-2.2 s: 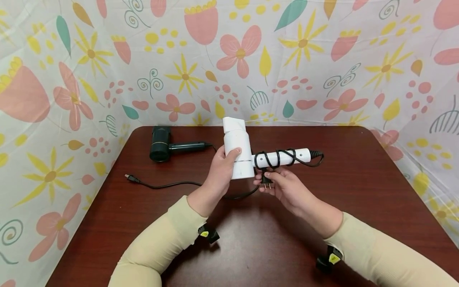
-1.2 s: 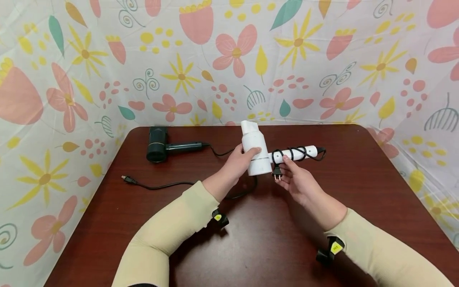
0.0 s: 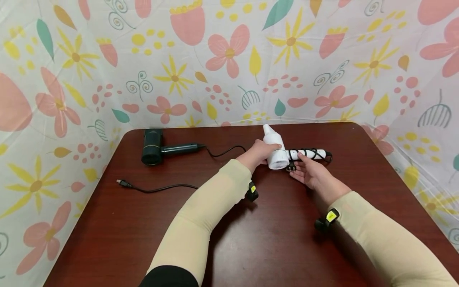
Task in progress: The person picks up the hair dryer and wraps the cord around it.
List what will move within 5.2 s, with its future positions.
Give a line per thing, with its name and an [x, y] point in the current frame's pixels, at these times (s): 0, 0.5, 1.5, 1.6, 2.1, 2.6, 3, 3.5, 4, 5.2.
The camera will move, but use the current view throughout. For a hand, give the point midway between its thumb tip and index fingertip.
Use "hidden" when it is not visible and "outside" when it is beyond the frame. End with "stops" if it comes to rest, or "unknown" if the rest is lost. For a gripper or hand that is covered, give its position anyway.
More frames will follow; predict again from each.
white hair dryer: [283, 154] [287, 150] stops
left hand: [277, 143] [284, 143] [285, 137] [284, 137] [278, 131] [239, 159] [206, 176] [193, 182] [172, 167] [157, 143]
right hand: [303, 157] [306, 153] [311, 149] [310, 148] [314, 148] [300, 159] [299, 172] [297, 176] [285, 176] [259, 172]

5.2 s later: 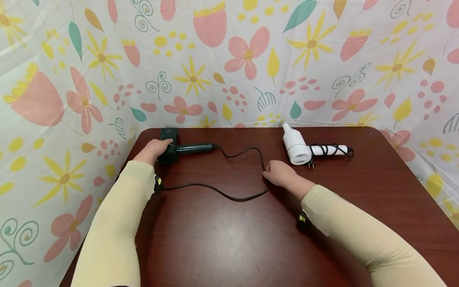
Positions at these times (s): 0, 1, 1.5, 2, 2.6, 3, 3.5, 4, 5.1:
dark green hair dryer: [174, 149] [175, 149] [176, 151] [184, 158] [199, 164] [217, 171] [231, 175] [233, 179] [224, 175]
left hand: [173, 142] [177, 141] [176, 142] [185, 148] [198, 154] [215, 161] [229, 165] [232, 166] [223, 159]
right hand: [274, 174] [274, 157] [285, 159] [308, 168] [295, 186] [271, 190] [255, 186] [257, 178] [270, 166]

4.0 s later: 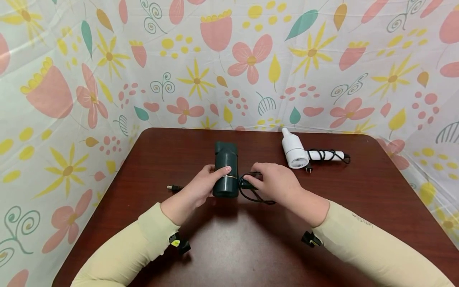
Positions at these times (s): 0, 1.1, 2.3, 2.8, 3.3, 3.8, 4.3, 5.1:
dark green hair dryer: [233, 179] [224, 174] [230, 177] [228, 172] [227, 168] [226, 164] [227, 164] [233, 171]
left hand: [232, 166] [224, 159] [231, 165] [228, 159] [227, 156] [224, 151] [225, 152] [231, 156]
right hand: [257, 178] [269, 167] [262, 179] [263, 189] unknown

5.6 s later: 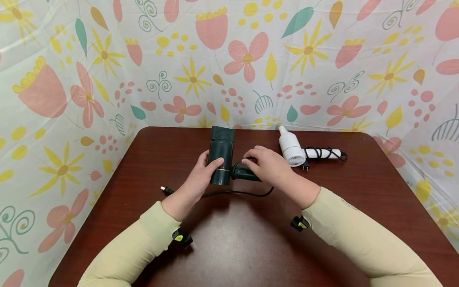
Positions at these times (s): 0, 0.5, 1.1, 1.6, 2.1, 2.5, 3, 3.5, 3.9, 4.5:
dark green hair dryer: [227, 168] [219, 168] [219, 172] [223, 172] [223, 161] [219, 156] [221, 157] [219, 160] [218, 164] [220, 168]
left hand: [226, 153] [220, 151] [221, 155] [224, 155] [221, 148] [215, 146] [216, 147] [216, 149] [217, 150] [220, 153]
right hand: [250, 162] [253, 162] [257, 157] [256, 155] [259, 167] [259, 171] [255, 175] [253, 172] [256, 164] [259, 156]

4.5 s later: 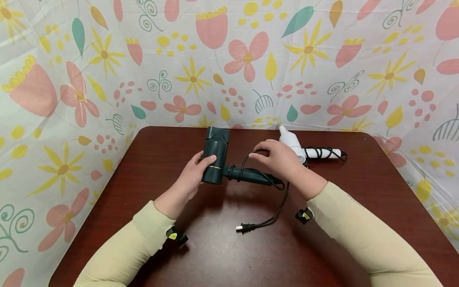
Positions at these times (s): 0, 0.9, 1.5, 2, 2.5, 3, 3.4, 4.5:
dark green hair dryer: [219, 167] [219, 166] [218, 157] [216, 155] [218, 158] [221, 163] [222, 166] [223, 156]
left hand: [219, 153] [218, 152] [215, 145] [211, 144] [214, 146] [219, 150] [222, 151] [220, 146]
right hand: [259, 156] [269, 147] [265, 168] [264, 177] [265, 169] [269, 156] [275, 144] [271, 164]

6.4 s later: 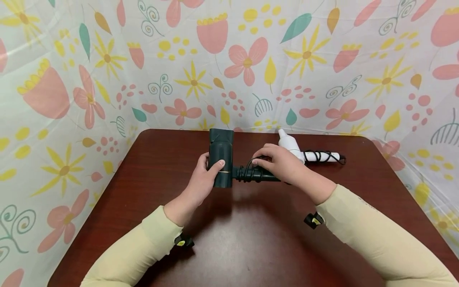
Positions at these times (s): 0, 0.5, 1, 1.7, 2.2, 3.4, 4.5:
right hand: [260, 162] [266, 167] [264, 162] [261, 178] [278, 153] [276, 163] unknown

